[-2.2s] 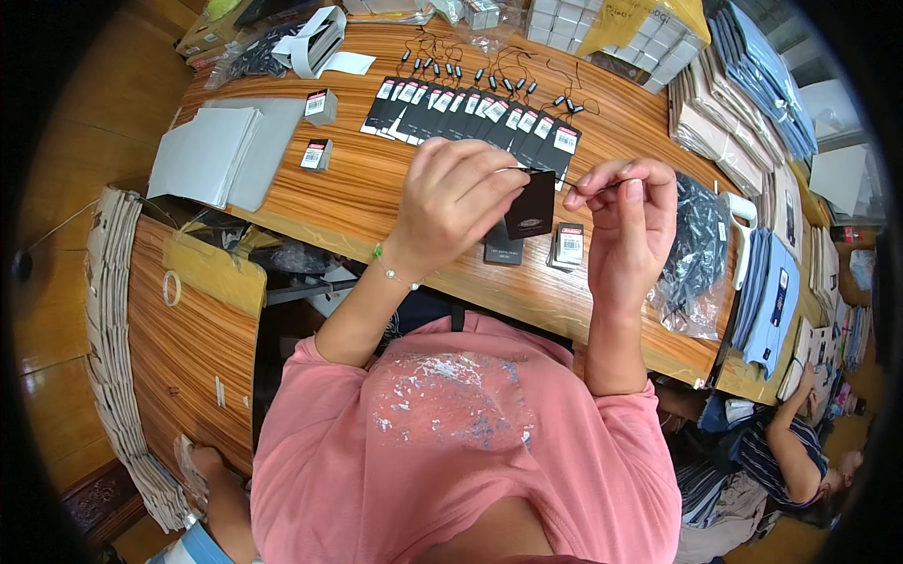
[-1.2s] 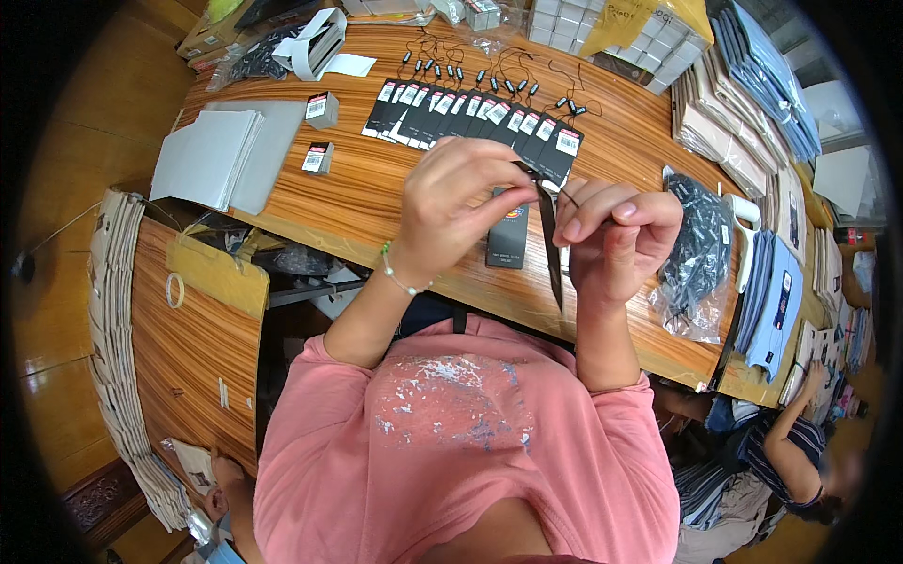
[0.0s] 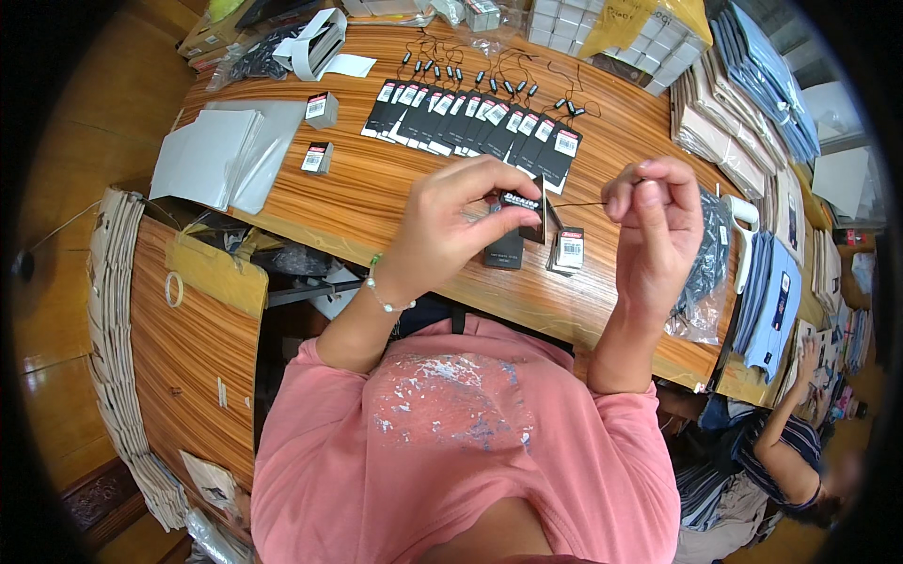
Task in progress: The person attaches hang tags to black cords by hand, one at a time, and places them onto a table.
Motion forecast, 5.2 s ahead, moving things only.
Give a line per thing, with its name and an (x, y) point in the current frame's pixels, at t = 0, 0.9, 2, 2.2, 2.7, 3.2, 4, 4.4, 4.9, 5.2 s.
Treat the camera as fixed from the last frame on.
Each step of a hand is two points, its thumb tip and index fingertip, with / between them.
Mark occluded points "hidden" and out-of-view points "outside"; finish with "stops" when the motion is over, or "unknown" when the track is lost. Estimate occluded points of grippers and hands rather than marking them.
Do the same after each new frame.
black hang tag set with cord: (531, 216) (494, 232) (526, 244) (534, 236) (524, 256) (534, 265) (559, 279) (566, 275) (562, 282) (568, 276)
left hand: (526, 216)/(525, 195) (521, 189)/(522, 163) (531, 195)/(537, 179) (528, 201)/(536, 188) (533, 204)/(545, 198) (543, 218)/(548, 212) (551, 228)/(560, 229) (559, 232)/(564, 229) (564, 242)/(563, 238) (567, 250)/(564, 247)
right hand: (647, 184)/(641, 168) (563, 186)/(566, 177) (551, 208)/(579, 187) (550, 213)/(578, 192) (562, 221)/(575, 203) (554, 235)/(570, 229) (580, 240)/(583, 227) (576, 253)/(585, 241) (576, 265)/(582, 252) (576, 270)/(584, 257)

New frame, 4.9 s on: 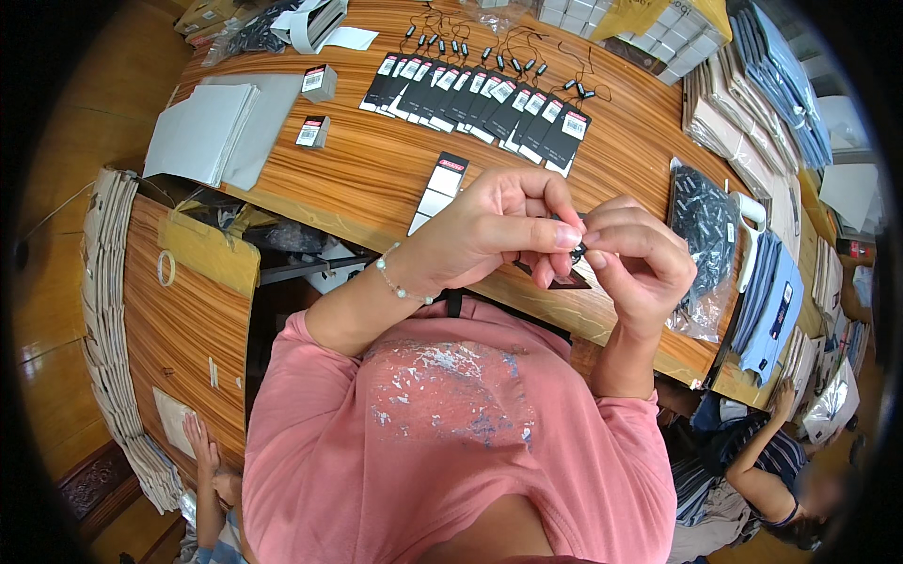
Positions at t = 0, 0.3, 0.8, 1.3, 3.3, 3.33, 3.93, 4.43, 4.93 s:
black hang tag set with cord: (567, 274) (575, 268) (571, 276) (574, 268) (550, 260) (550, 258) (543, 238) (545, 229) (584, 176)
left hand: (572, 231)/(571, 226) (575, 240)/(571, 236) (574, 239)/(570, 235) (569, 232)/(565, 229) (577, 230)/(586, 223) (577, 225)/(587, 220) (588, 196)/(596, 188) (579, 179)/(568, 128) (608, 150)/(605, 135)
right hand: (584, 256)/(591, 243) (584, 262)/(593, 248) (580, 259)/(590, 248) (580, 258)/(586, 245) (605, 234)/(595, 217) (597, 234)/(588, 216) (579, 225)/(558, 225) (616, 185)/(585, 178) (669, 124)/(655, 112)

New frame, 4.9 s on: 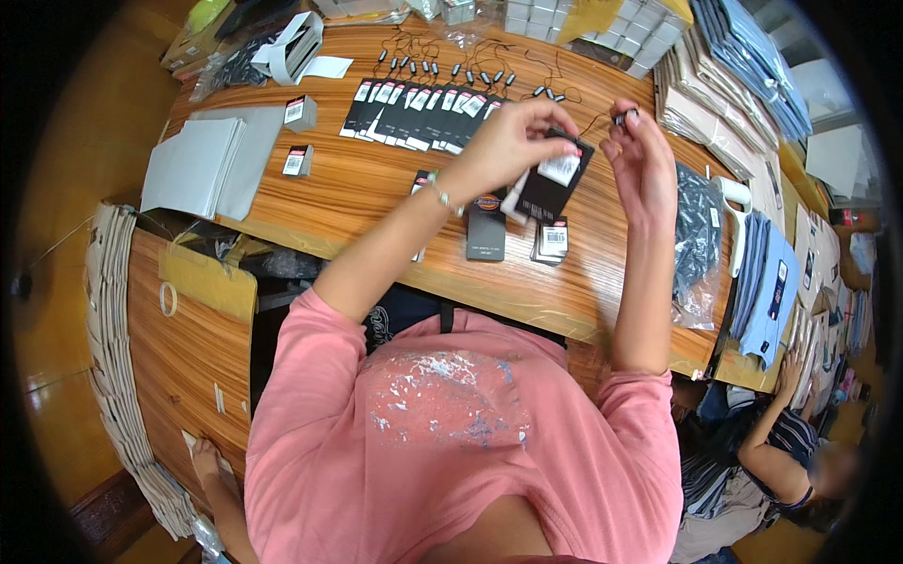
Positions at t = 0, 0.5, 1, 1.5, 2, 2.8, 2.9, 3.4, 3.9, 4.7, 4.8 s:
black hang tag set with cord: (552, 179) (553, 158) stops
black Dickies logo tag: (485, 227) (485, 227) (485, 227) (485, 227) (485, 215) (519, 193) (519, 193) (518, 195) (491, 196) (516, 243) (500, 238)
small barcode tag: (553, 238) (553, 238) (553, 238) (553, 238) (542, 243) (547, 243) (549, 245) (546, 234) (561, 242) (520, 227) (501, 222)
left hand: (574, 150)/(571, 137) (569, 130)/(563, 120) (534, 144)/(524, 117) (486, 222)/(483, 179) (484, 190)/(484, 167) (500, 226)/(492, 228) (500, 229)/(490, 233) (490, 215)/(482, 217) (482, 172)/(473, 142) (512, 217)/(518, 193) (495, 213)/(499, 186)
right hand: (633, 116)/(618, 106) (621, 84)/(615, 78) (599, 155)/(603, 144) (561, 236)/(569, 215) (546, 237)/(543, 230) (549, 244)/(557, 241) (553, 248)/(560, 246) (557, 245)/(563, 242) (571, 240)/(579, 227) (549, 228)/(563, 204) (589, 239)/(595, 225)

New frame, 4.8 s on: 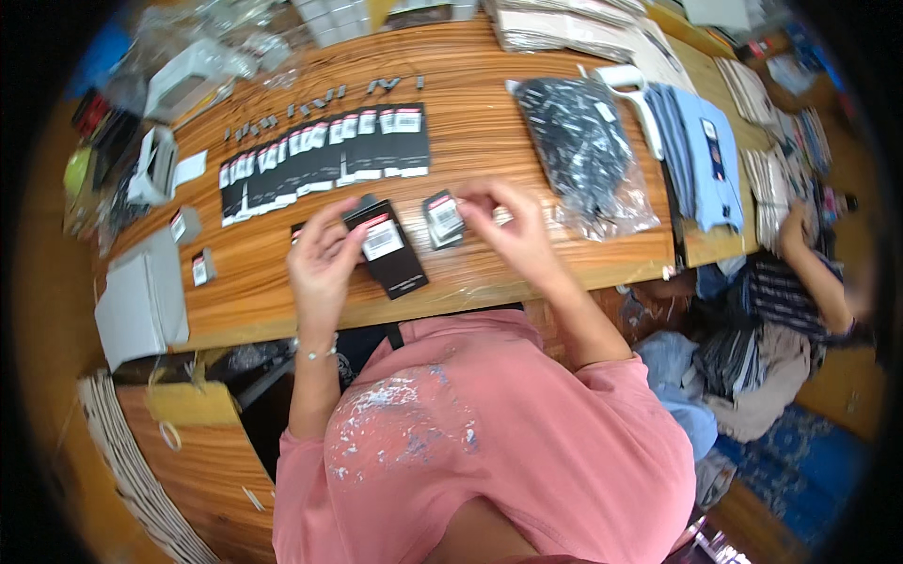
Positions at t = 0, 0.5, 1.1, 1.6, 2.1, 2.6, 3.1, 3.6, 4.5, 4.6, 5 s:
black Dickies logo tag: (387, 250) (393, 255) (442, 300) (457, 278) (441, 265) (417, 253) (417, 261) (396, 262) (348, 227) stops
small barcode tag: (378, 235) (386, 244) (437, 286) (444, 258) (429, 257) (401, 240) (402, 251) (377, 252) (335, 226) stops
black cord with plastic seal: hidden (600, 219) (603, 146) (453, 197) (439, 199) (387, 187) (388, 194) (418, 214) (453, 238) (450, 242) hidden
left hand: (366, 231)/(359, 203) (365, 234)/(359, 215) (429, 260)/(434, 236) (441, 232)/(450, 209) (430, 243)/(434, 216) (396, 226)/(392, 200) (397, 234)/(391, 207) (376, 232)/(371, 205) (345, 217)/(334, 194) (343, 215)/(330, 191) (341, 216)/(327, 196)
right hand: (470, 208)/(470, 190) (613, 230)/(618, 228) (622, 144)/(617, 153) (518, 167)/(517, 177) (515, 184)/(513, 188) (517, 189)/(501, 162) (500, 178)/(479, 147) (515, 170)/(506, 166) (495, 164)/(470, 178) (452, 183)/(436, 189) (379, 219)/(386, 216)

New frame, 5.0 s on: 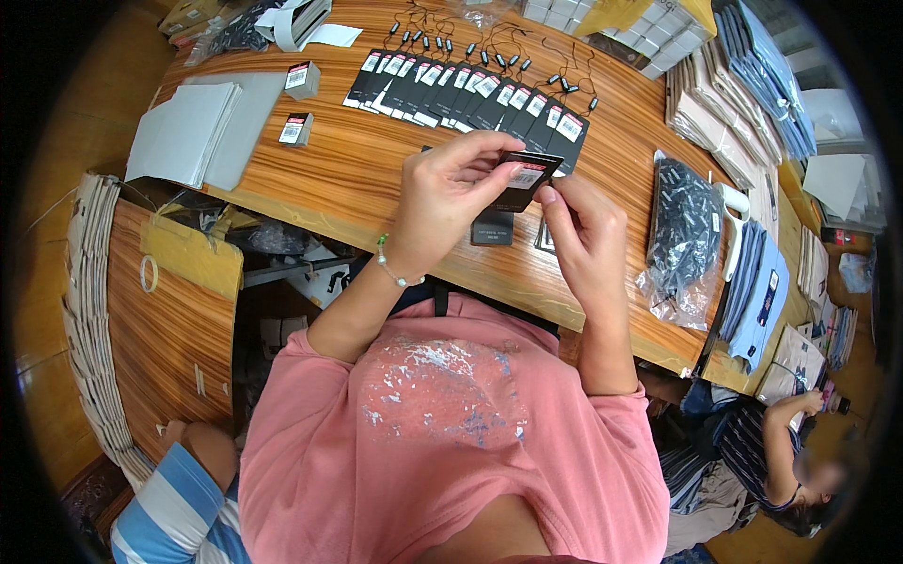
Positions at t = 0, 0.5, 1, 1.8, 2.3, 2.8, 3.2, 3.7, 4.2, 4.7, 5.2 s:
black Dickies logo tag: (522, 182) (527, 173) (529, 186) (549, 196) (550, 221) (532, 212) (511, 254) (516, 230) (503, 215) (502, 223) (504, 235)
black cord with plastic seal: hidden hidden hidden hidden hidden (534, 243) (524, 229) (512, 214) (504, 207) hidden hidden
long white tag with black and red top: (422, 188) (422, 188) (422, 188) (422, 188) (422, 188) (422, 188) (421, 187) (431, 177) (443, 192) (480, 217) (482, 162)
left hand: (516, 171)/(516, 146) (518, 180)/(526, 160) (523, 190)/(534, 174) (528, 209)/(538, 191) (525, 229)/(531, 217) (431, 179)/(432, 138) (427, 166)/(430, 144) (437, 148)/(432, 131) (452, 171)/(446, 152) (503, 208)/(501, 187) (514, 203)/(526, 190)
right hand: (546, 195)/(547, 196) (541, 190)/(548, 197) (543, 197)/(548, 208) (541, 205)/(551, 190) (595, 181)/(578, 185) (596, 192)/(578, 186) (541, 193)/(535, 179) (533, 198)/(542, 182) (520, 198)/(531, 179) (525, 197)/(534, 188) (551, 187)/(550, 163)

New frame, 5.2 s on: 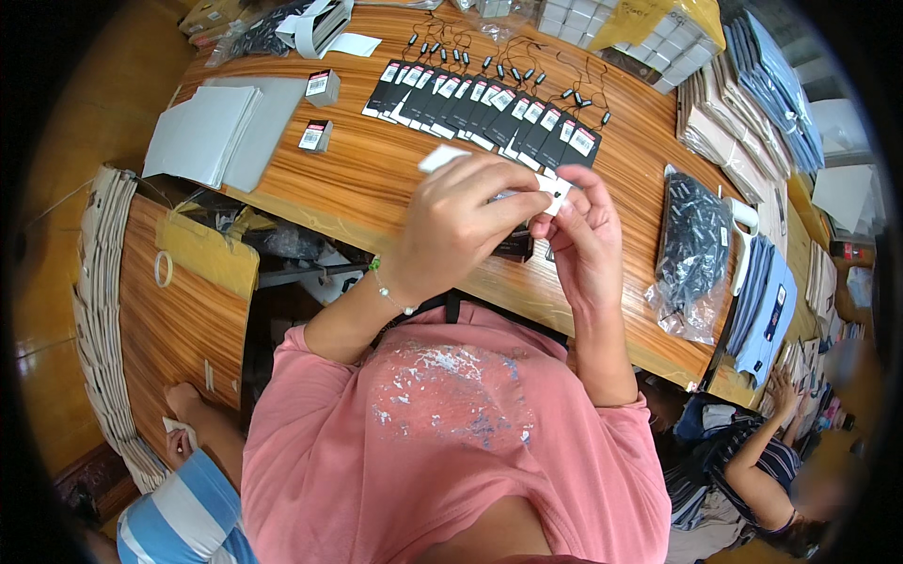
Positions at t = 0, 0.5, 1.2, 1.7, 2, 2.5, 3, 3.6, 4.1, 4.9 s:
black Dickies logo tag: (516, 245) (517, 250) (514, 236) (534, 257) (513, 225) (500, 205) (511, 233) (536, 280) (534, 254) (544, 218)
small barcode tag: hidden hidden hidden hidden hidden hidden hidden (540, 263) (543, 236) hidden
black cord with plastic seal: hidden hidden hidden hidden (543, 201) (538, 199) (534, 196) (540, 264) (530, 212) (517, 162)
long white tag with black and red top: (497, 175) (487, 155) (514, 274) (536, 245) (501, 212) (494, 207) (486, 202) (553, 241) (555, 213) (571, 226)
left hand: (526, 215)/(538, 203) (521, 220)/(540, 210) (547, 212)/(550, 203) (534, 229)/(535, 218) (519, 221)/(524, 194) (489, 193)/(518, 174) (520, 217)/(523, 189) (535, 298)/(569, 204) (535, 234)/(525, 199) (531, 179)/(533, 163)
right hand: (562, 201)/(562, 177) (562, 200)/(560, 199) (636, 163)/(623, 159) (641, 165)/(624, 159) (625, 168)/(615, 162) (605, 175)/(597, 168) (614, 164)/(602, 156) (649, 161)/(638, 151) (694, 176)/(686, 162) (672, 186)/(662, 165)

